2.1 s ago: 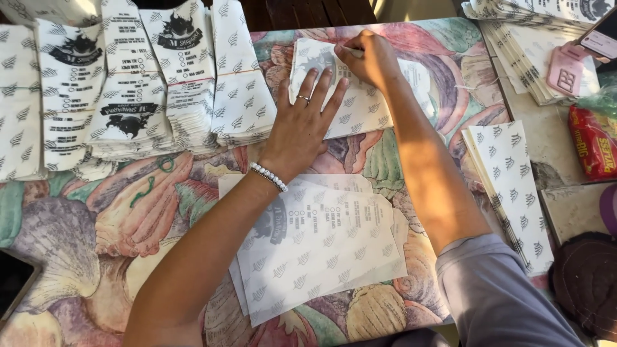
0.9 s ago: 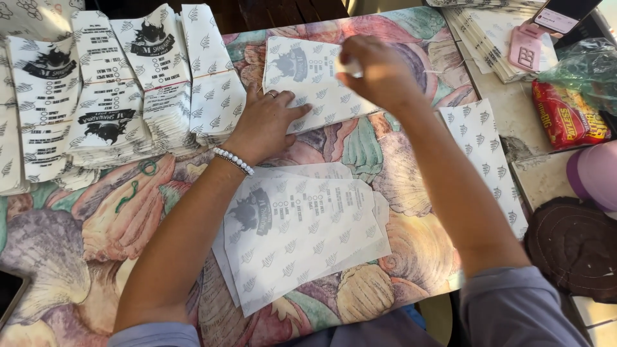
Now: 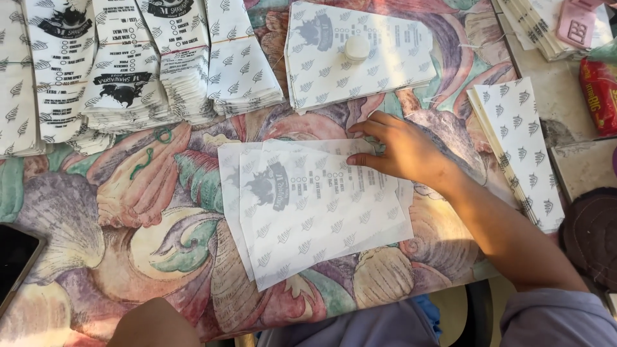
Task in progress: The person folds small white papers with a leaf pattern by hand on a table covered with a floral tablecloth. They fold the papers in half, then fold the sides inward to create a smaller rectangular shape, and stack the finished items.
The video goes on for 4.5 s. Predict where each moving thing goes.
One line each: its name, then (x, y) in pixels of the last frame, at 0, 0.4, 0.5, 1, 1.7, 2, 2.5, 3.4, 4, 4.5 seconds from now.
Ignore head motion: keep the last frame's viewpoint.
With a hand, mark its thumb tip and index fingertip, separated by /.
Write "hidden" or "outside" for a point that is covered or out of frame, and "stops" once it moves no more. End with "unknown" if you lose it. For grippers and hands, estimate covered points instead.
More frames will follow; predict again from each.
bunch of white leaf-print paper sheets: (316, 207) (316, 207) (316, 207) (299, 211) (298, 213) (299, 208) (343, 156) (323, 153) (328, 147) (330, 148)
right hand: (351, 161)/(352, 134) (358, 172)/(358, 130) (378, 181)/(388, 131) (354, 213)/(365, 167) (360, 213)/(365, 174) (360, 212)/(367, 170) (409, 113)/(442, 63) (385, 147)/(415, 89) (399, 137)/(444, 72) (397, 133)/(431, 83)

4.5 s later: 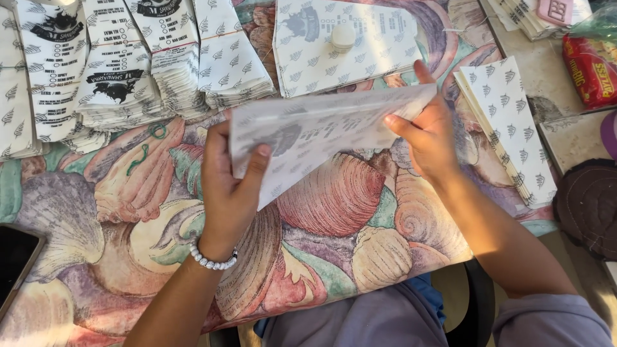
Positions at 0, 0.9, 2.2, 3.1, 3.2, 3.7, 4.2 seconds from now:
bunch of white leaf-print paper sheets: (323, 133) (326, 125) (316, 121) (315, 124) (316, 126) (318, 122) (320, 118)
left hand: (265, 146)/(249, 121) (273, 153)/(244, 116) (249, 133)/(248, 133) stops
right hand: (387, 120)/(418, 70) (380, 115)/(387, 97) (377, 127)/(378, 102) (373, 132)/(376, 105) (376, 131)/(378, 102) (370, 131)/(373, 104) (406, 101)/(431, 53)

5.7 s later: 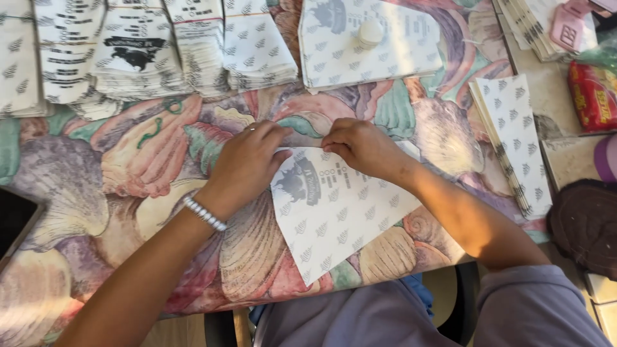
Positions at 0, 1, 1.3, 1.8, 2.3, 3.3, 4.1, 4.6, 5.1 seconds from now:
bunch of white leaf-print paper sheets: (337, 200) (344, 197) (347, 200) stops
left hand: (288, 151)/(288, 130) (289, 147)/(289, 148) (288, 149)/(292, 150) (287, 149)/(294, 150) (292, 155)/(296, 154) (305, 175)/(314, 150) (312, 182)/(322, 148) (312, 184)/(327, 152) (305, 177)/(330, 153)
right hand: (325, 148)/(324, 145) (345, 152)/(340, 152) (349, 152)/(344, 153) (347, 152)/(332, 148) (347, 156)/(322, 155) (344, 158)/(329, 159) (402, 161)/(362, 154) (402, 162)/(356, 154) (387, 161)/(347, 154)

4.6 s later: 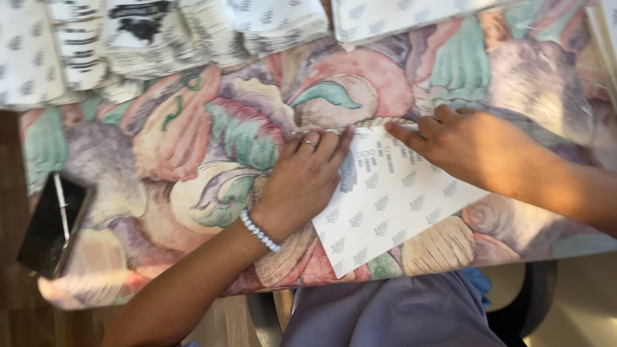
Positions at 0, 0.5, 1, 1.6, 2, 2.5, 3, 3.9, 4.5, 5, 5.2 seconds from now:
bunch of white leaf-print paper sheets: (382, 190) (378, 187) (385, 185) (380, 184) (378, 185) (386, 178) (379, 179) (377, 179) (379, 178) (383, 184) (380, 186)
left hand: (335, 166)/(352, 127) (327, 157)/(357, 127) (327, 157)/(353, 122) (333, 158)/(350, 120) (338, 157)/(367, 118) (343, 157)/(360, 119) (341, 154)/(361, 120) (328, 144)/(339, 121) (340, 160)/(338, 122) stops
right hand: (455, 132)/(392, 124) (433, 131)/(380, 124) (449, 125)/(442, 126) (468, 127)/(434, 111) (462, 127)/(418, 118) (467, 126)/(466, 130) (394, 142)/(388, 129) (416, 134)/(417, 131) (395, 136)/(395, 130) (378, 137)/(376, 136) (368, 137)/(366, 135)

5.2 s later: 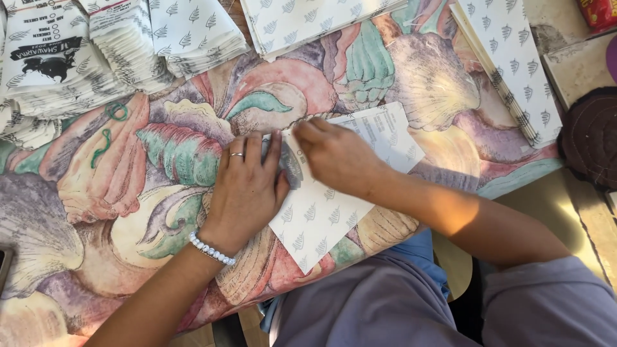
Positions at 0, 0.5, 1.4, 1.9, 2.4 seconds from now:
bunch of white leaf-print paper sheets: (328, 185) (322, 181) (321, 174) (336, 159) (289, 102)
left hand: (285, 172)/(278, 135) (282, 173)/(279, 132) (322, 140)/(315, 105) (328, 126)/(322, 116) (243, 133)/(230, 122)
right hand: (308, 143)/(306, 142) (305, 141)/(300, 136) (381, 110)/(383, 112) (413, 91)/(425, 44) (332, 131)/(336, 108)

